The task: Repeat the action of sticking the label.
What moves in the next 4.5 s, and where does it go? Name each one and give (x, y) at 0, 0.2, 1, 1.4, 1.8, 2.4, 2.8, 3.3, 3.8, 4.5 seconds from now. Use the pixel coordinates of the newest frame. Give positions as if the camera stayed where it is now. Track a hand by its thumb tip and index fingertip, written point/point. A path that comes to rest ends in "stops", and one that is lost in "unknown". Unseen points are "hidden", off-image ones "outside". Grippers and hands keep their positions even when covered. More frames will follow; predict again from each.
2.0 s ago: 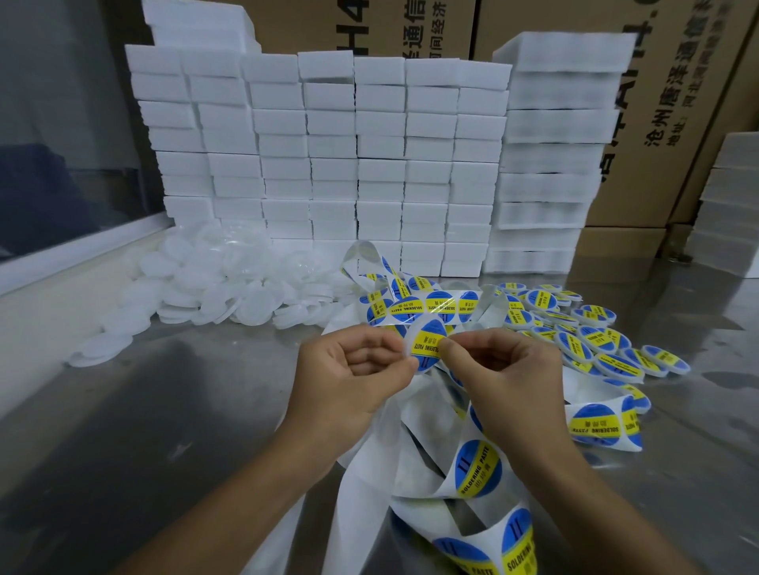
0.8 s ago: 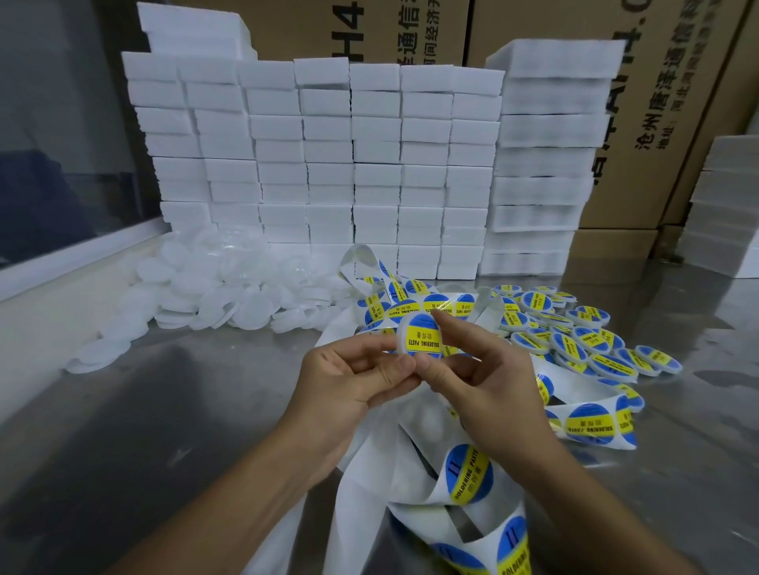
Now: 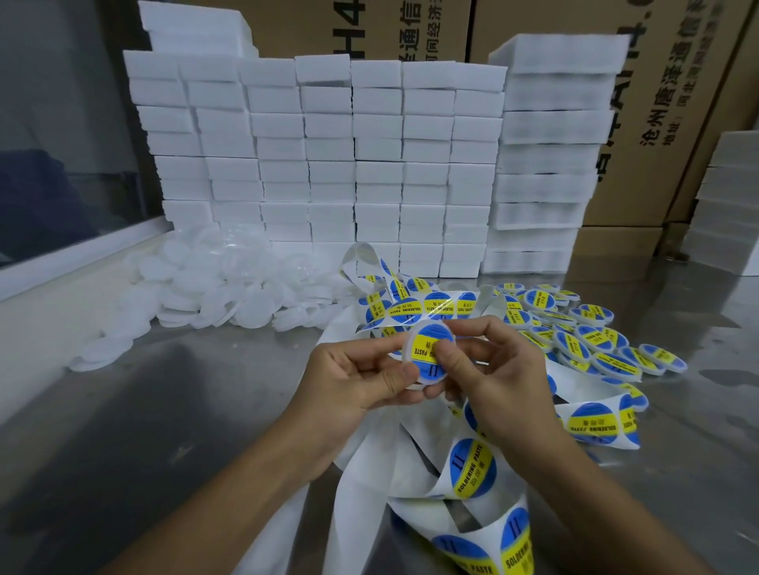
round plastic lid with blue-yellow label: (428, 351) (430, 351) (421, 356) (427, 359) (429, 360) (519, 302) (529, 315) hidden hidden hidden
long backing strip of blue-yellow labels: (413, 436) (413, 436) (413, 436) (413, 436) (413, 436) (391, 405) (376, 393) (374, 384) (362, 371) (374, 357)
round blue-yellow sticker label: hidden hidden hidden hidden hidden hidden (354, 411) (359, 391) (362, 357) (380, 319)
left hand: (422, 368)/(427, 328) (422, 366)/(430, 330) (400, 359)/(414, 334) (407, 364)/(415, 341) (411, 361)/(411, 348) (368, 369)/(362, 364) (351, 351)/(354, 338) (341, 336)/(337, 328) (346, 329)/(338, 303) (373, 347)/(381, 343)
right hand: (436, 345)/(441, 333) (447, 336)/(441, 334) (417, 368)/(427, 330) (435, 355)/(432, 328) (409, 386)/(428, 330) (499, 302)/(514, 295) (524, 321)/(538, 334) (465, 290)/(472, 287) (383, 365)/(379, 353) (401, 343)/(397, 333)

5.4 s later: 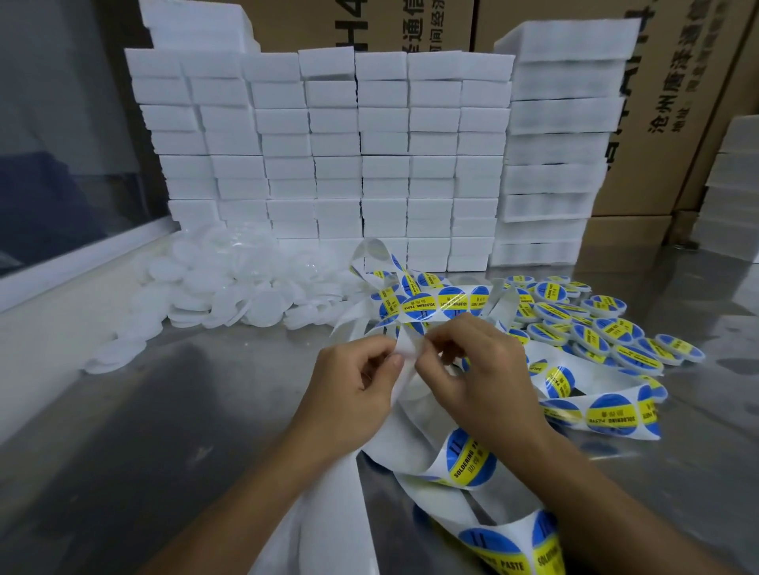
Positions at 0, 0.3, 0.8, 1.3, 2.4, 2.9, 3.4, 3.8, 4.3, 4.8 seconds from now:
long backing strip of blue-yellow labels: (403, 353) (398, 344) (411, 406) stops
round translucent plastic lid: (119, 351) (119, 351) (119, 351) (126, 353) (314, 342) (358, 308) (402, 326) (399, 324) (394, 325) (401, 331)
round translucent plastic lid: (102, 365) (102, 365) (102, 365) (106, 362) hidden hidden (272, 369) stops
round blue-yellow sticker label: (410, 338) (438, 318) (454, 292) (452, 304) (448, 310) (439, 300) (436, 274) (431, 281) (420, 315) (403, 329)
left hand: (396, 352)/(390, 365) (386, 350)/(389, 358) (200, 334)/(183, 321) (174, 362)/(149, 373) (279, 329)/(292, 322) (339, 323)/(339, 309) (382, 343)/(377, 326) (382, 341)/(377, 329) (374, 343)/(370, 332) (381, 344)/(376, 332)
right hand: (427, 345)/(429, 350) (461, 329)/(455, 341) (472, 307)/(468, 305) (472, 307)/(468, 298) (457, 312)/(461, 306) (455, 314)/(456, 313) (422, 333)/(441, 292) (427, 325)/(438, 299) (442, 317)/(438, 315) (424, 331)/(426, 328)

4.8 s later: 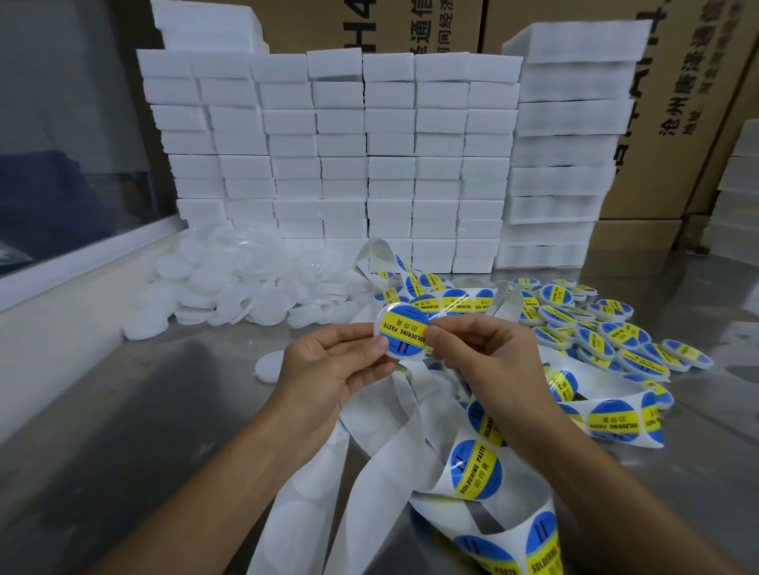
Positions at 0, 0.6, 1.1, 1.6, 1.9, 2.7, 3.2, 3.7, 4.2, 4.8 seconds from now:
round translucent plastic lid: (401, 331) (403, 332) (406, 335) (411, 330) (406, 329) (420, 347) (427, 355) (403, 343) (414, 358) (421, 339)
round blue-yellow sticker label: (404, 330) (406, 332) (407, 335) (411, 330) (407, 329) (421, 346) (428, 355) (403, 343) (413, 358) (420, 339)
left hand: (382, 345)/(378, 333) (386, 348)/(379, 334) (393, 350)/(385, 333) (402, 352)/(392, 333) (410, 356)/(396, 346) (420, 370)/(410, 364) (418, 366)/(409, 367) (379, 340)/(386, 334) (391, 349)/(402, 343) (395, 336)/(396, 337)
right hand: (426, 332)/(428, 329) (427, 333)/(428, 328) (425, 338)/(428, 335) (431, 327)/(438, 318) (409, 345)/(409, 318) (430, 325)/(431, 348) (440, 318)/(451, 360) (404, 356)/(419, 334) (424, 334)/(427, 344) (408, 362)/(421, 320)

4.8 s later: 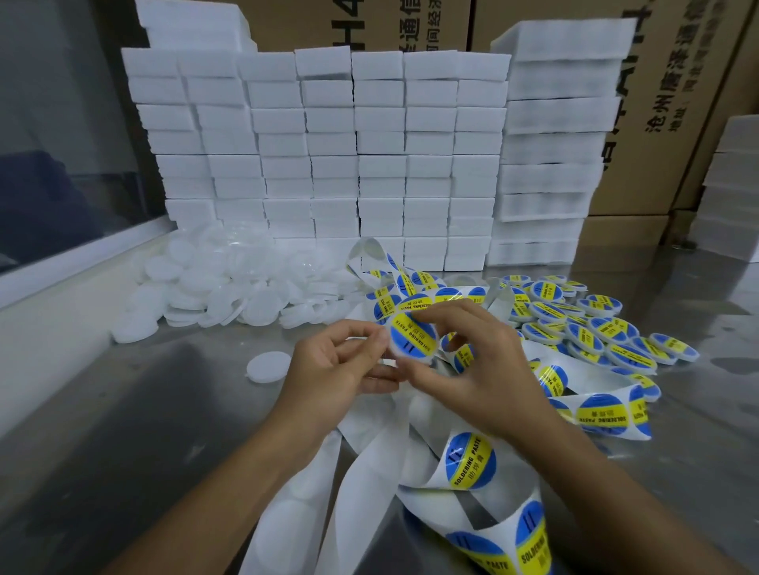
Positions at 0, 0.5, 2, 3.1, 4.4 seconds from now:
long backing strip of blue-yellow labels: (406, 421) (396, 399) (384, 368) (375, 394) (395, 405)
round translucent plastic lid: (410, 337) (554, 314) hidden hidden hidden
round translucent plastic lid: (268, 368) (268, 368) (268, 368) (268, 368) (334, 314)
round blue-yellow sticker label: (410, 337) (554, 314) hidden hidden hidden
round blue-yellow sticker label: hidden hidden (390, 344) (446, 311) (443, 290)
left hand: (385, 334)/(387, 335) (394, 363)/(376, 374) (388, 350)/(384, 346) (390, 354)/(355, 357) (347, 331)/(322, 301)
right hand: (398, 360)/(412, 318) (541, 314)/(563, 312) (405, 345)/(403, 337) (467, 310)/(463, 309) (460, 303)/(464, 305)

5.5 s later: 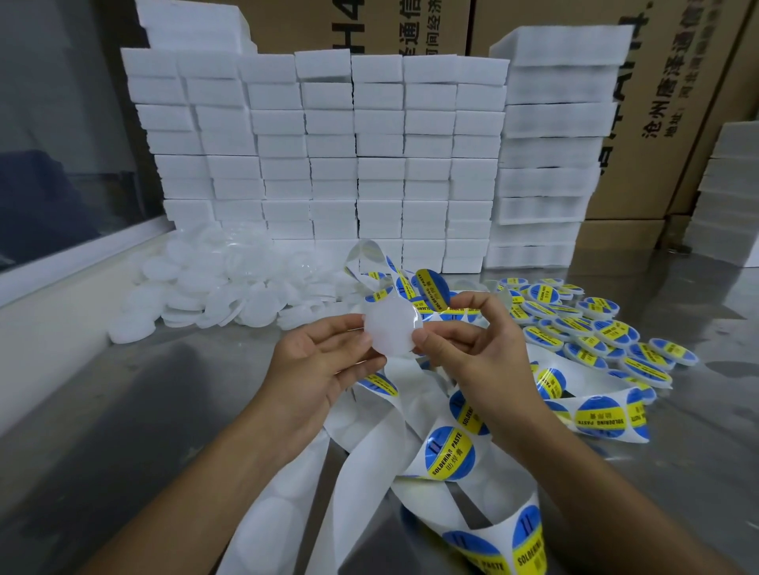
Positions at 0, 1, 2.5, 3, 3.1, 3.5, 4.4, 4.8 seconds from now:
round translucent plastic lid: (393, 326) (391, 331) (393, 334) (397, 334) (397, 333) (400, 328) (412, 346) (426, 353)
round blue-yellow sticker label: (432, 289) (397, 330) (394, 334) (398, 335) (396, 333) (400, 328) (412, 346) (427, 353)
left hand: (366, 340)/(369, 323) (367, 342)/(362, 328) (375, 347)/(370, 331) (379, 350)/(377, 335) (378, 346)/(376, 328) (387, 351)/(397, 314) (398, 370)/(402, 324) (402, 376)/(415, 338)
right hand: (415, 333)/(442, 306) (415, 328)/(416, 333) (415, 336)/(416, 338) (415, 333)/(422, 342) (419, 330)/(422, 341) (394, 346)/(410, 302) (421, 327)/(424, 329) (402, 337)/(436, 341)

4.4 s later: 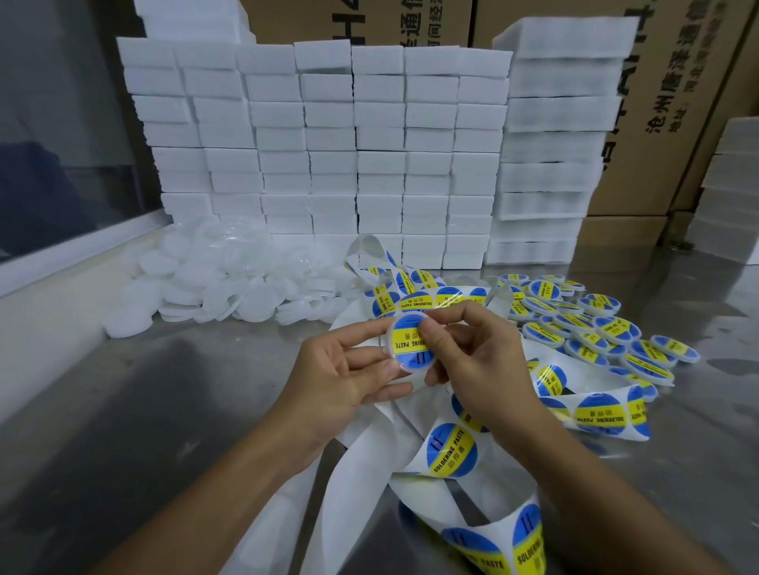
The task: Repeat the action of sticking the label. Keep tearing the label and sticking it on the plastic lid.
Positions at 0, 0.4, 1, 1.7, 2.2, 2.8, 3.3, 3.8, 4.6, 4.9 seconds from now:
long backing strip of blue-yellow labels: (397, 421) (397, 421) (397, 421) (397, 421) (381, 399) (372, 371) (376, 366) (378, 366) (388, 366) (383, 360)
round translucent plastic lid: (412, 341) (426, 348) (398, 340) (399, 338) (523, 304) (567, 326) (573, 320) hidden hidden hidden
round blue-yellow sticker label: (412, 341) (426, 348) (398, 340) (399, 338) (523, 304) (567, 326) (573, 320) hidden hidden hidden
round blue-yellow sticker label: hidden hidden hidden hidden (359, 383) (363, 331) (373, 335) (380, 339) (392, 345) (409, 329)
left hand: (397, 365)/(402, 319) (401, 372)/(414, 333) (370, 347)/(383, 324) (372, 338)/(375, 317) (380, 355)/(360, 356) (370, 361)/(365, 303) (384, 350)/(372, 327) (390, 347)/(355, 377) (383, 360)/(376, 363) (379, 365)/(374, 311)
right hand: (421, 322)/(424, 325) (402, 332)/(436, 336) (393, 354)/(409, 325) (382, 368)/(395, 316) (505, 310)/(515, 300) (559, 330)/(568, 332) (561, 313)/(559, 304) (418, 337)/(415, 325) (413, 338)/(410, 337) (430, 326)/(429, 329)

